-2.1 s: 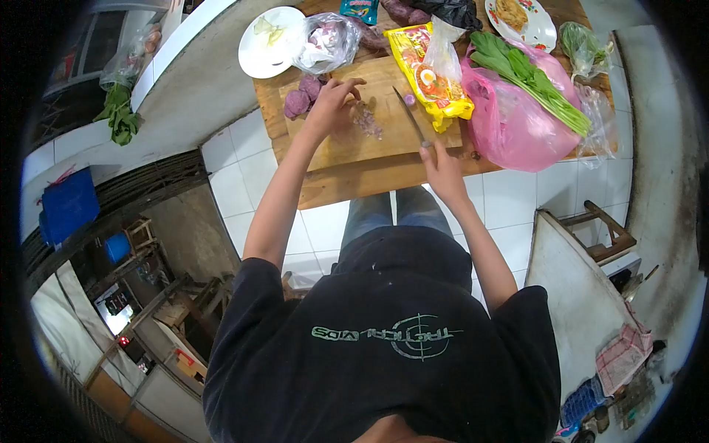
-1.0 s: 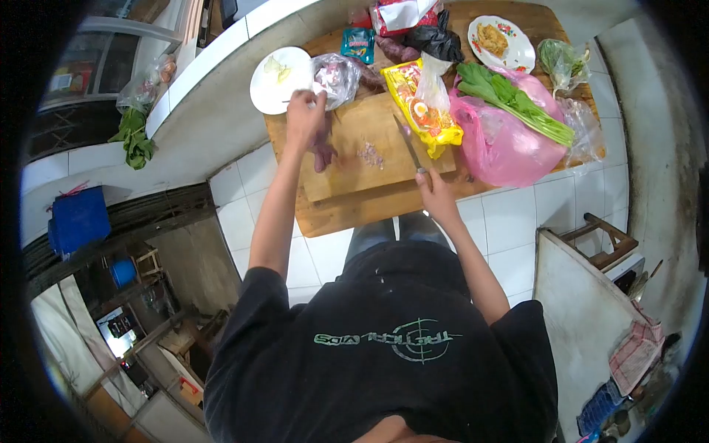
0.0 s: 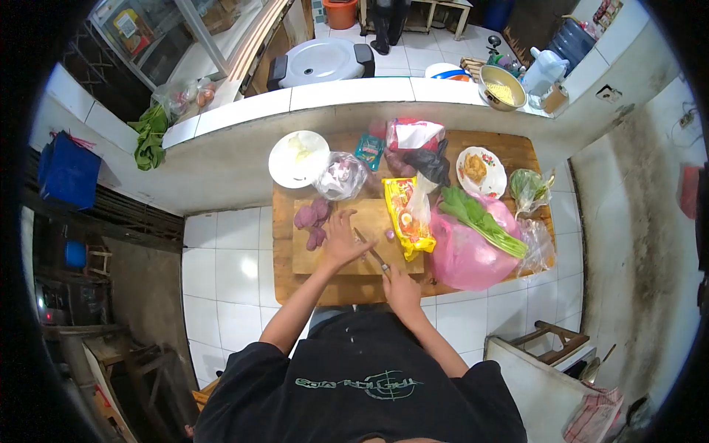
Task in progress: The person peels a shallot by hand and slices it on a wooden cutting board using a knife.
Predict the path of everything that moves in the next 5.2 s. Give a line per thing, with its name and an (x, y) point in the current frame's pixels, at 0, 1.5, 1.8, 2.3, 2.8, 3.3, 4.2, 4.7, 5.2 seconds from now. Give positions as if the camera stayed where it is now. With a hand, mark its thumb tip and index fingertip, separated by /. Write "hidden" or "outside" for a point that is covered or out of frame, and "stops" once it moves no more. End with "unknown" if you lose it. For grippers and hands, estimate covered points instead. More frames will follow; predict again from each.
kitchen knife with wooden handle: (378, 258) (412, 267) (414, 267) (402, 265) (395, 261) (390, 263) (398, 261) (375, 231) (370, 237)
small purple shallot: (390, 234) (389, 233) hidden hidden hidden hidden (374, 237) (346, 241) (322, 251)
left hand: (370, 238)/(354, 212) (389, 237)/(387, 226) (385, 218)/(384, 214) (387, 242)/(387, 235) (381, 243)/(382, 236) (378, 242)/(380, 237) (376, 241)/(374, 233) (347, 249)/(344, 235) (319, 259)/(319, 245)
right hand: (383, 278)/(392, 268) (412, 285)/(416, 282) (411, 288)/(411, 287) (403, 278)/(404, 280) (396, 272)/(399, 273) (391, 273)/(396, 275) (397, 272)/(404, 269) (375, 245)/(380, 231) (327, 251)/(326, 250)

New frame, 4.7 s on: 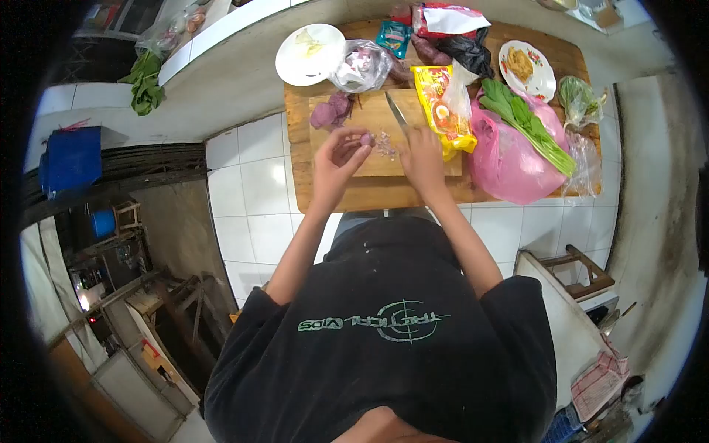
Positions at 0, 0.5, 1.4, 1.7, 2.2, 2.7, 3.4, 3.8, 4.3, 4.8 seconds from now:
small purple shallot: (367, 140) (336, 153) (304, 145) (298, 144) (278, 150) (265, 152) (276, 146) (282, 146) (300, 152) (297, 158)
left hand: (368, 149)/(364, 132) (335, 164)/(333, 147) (301, 153)/(308, 141) (298, 150)/(305, 138) (268, 153)/(279, 140) (255, 157)/(265, 144) (272, 152)/(274, 139) (271, 149)/(278, 141) (289, 154)/(295, 146) (290, 164)/(289, 156)
right hand: (405, 143)/(411, 126) (343, 154)/(342, 151) (303, 159)/(306, 150) (305, 151)/(306, 143) (311, 122)/(306, 124) (360, 62)/(367, 50) (277, 153)/(278, 141) (290, 145)/(293, 140) (317, 166)/(319, 150) (303, 170)/(301, 152)

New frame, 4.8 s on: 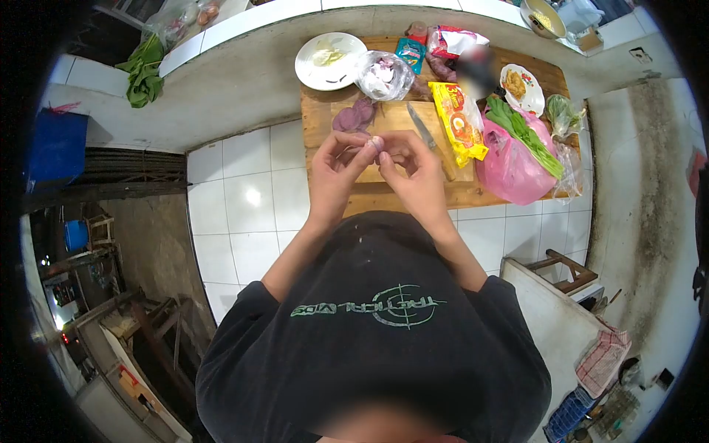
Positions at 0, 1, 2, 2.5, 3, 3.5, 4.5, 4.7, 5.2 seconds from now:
small purple shallot: (377, 143) (351, 139) (349, 144) (347, 146) (341, 141) (348, 139) (342, 129) stops
left hand: (372, 148)/(367, 141) (347, 150)/(345, 140) (348, 155)/(343, 147) (344, 157)/(341, 150) (342, 150)/(339, 140) (343, 147)/(343, 134) (332, 132)/(340, 123) (338, 130)/(337, 118) (345, 133)/(343, 122)
right hand: (380, 157)/(380, 139) (357, 150)/(357, 142) (348, 151)/(357, 146) (346, 152)/(354, 148) (347, 150)/(352, 146) (353, 153)/(355, 144) (351, 138)/(353, 134) stops

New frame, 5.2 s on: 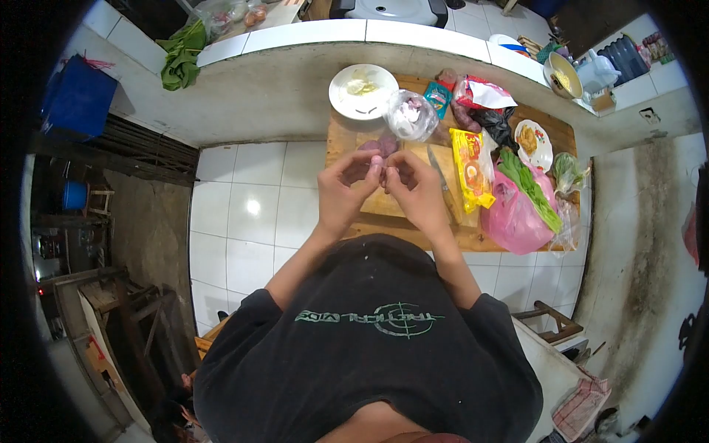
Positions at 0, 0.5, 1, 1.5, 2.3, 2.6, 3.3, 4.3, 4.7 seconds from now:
small purple shallot: (377, 162) (367, 161) (354, 155) (372, 164) (374, 164) (372, 158) (376, 163) (356, 152) (375, 150)
left hand: (380, 166)/(378, 155) (362, 163)/(372, 157) (354, 162)/(351, 150) (368, 174)/(368, 156) (371, 168)/(367, 156) (368, 164)/(362, 151) (369, 163)/(371, 155) (353, 157)/(357, 147) (371, 160)/(373, 146)
right hand: (384, 172)/(387, 170) (421, 140)/(424, 139) (404, 121)/(401, 110) (383, 168)/(379, 162) (380, 166)/(381, 162) (377, 164)/(378, 161) (382, 166)/(383, 165) (409, 122)/(407, 113) (382, 161)/(380, 147)

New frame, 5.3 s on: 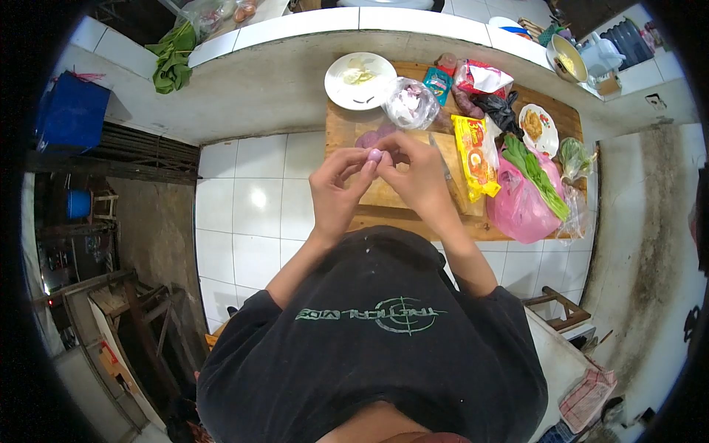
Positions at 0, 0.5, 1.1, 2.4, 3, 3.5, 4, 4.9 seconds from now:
small purple shallot: (376, 155) (370, 149) (368, 154) (352, 151) (370, 154) (375, 160) stops
left hand: (374, 163)/(374, 151) (368, 159)/(368, 144) (360, 157)/(369, 149) (349, 153)/(353, 140) (368, 161)/(369, 144) (377, 167)/(376, 150) (375, 166)/(376, 151) (380, 168)/(378, 150)
right hand: (379, 156)/(381, 148) (377, 159)/(381, 151) (382, 154)/(380, 153) (416, 93)/(420, 88) (379, 161)/(376, 149) (379, 164)/(380, 152) (377, 162)/(379, 153) (384, 165)/(392, 162)

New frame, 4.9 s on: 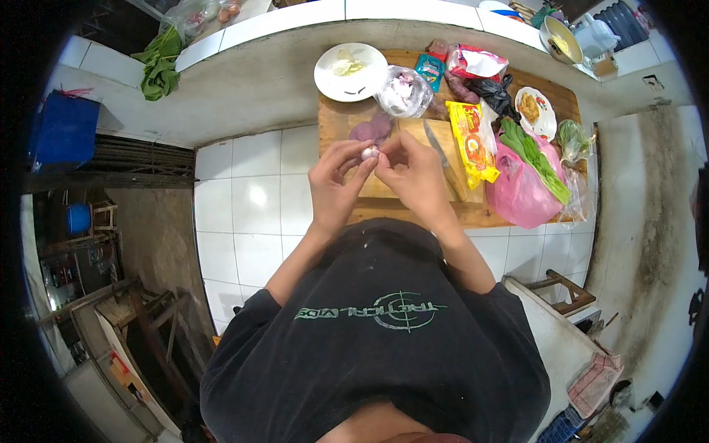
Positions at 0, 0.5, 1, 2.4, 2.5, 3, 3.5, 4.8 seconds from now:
small purple shallot: (370, 153) (364, 148) (370, 153) (383, 168) (380, 163) (369, 161) (374, 166) (395, 178)
left hand: (373, 161)/(370, 143) (368, 156)/(365, 141) (375, 160)/(373, 145) (386, 172)/(388, 165) (386, 170)/(387, 162) (370, 161)/(370, 157) (379, 169)/(376, 164) (395, 183)/(395, 174)
right hand: (377, 157)/(385, 154) (375, 155)/(378, 149) (381, 161)/(385, 152) (400, 167)/(403, 160) (397, 166)/(397, 154) (380, 164)/(380, 156) (395, 153)/(398, 149) (446, 195)/(453, 189)

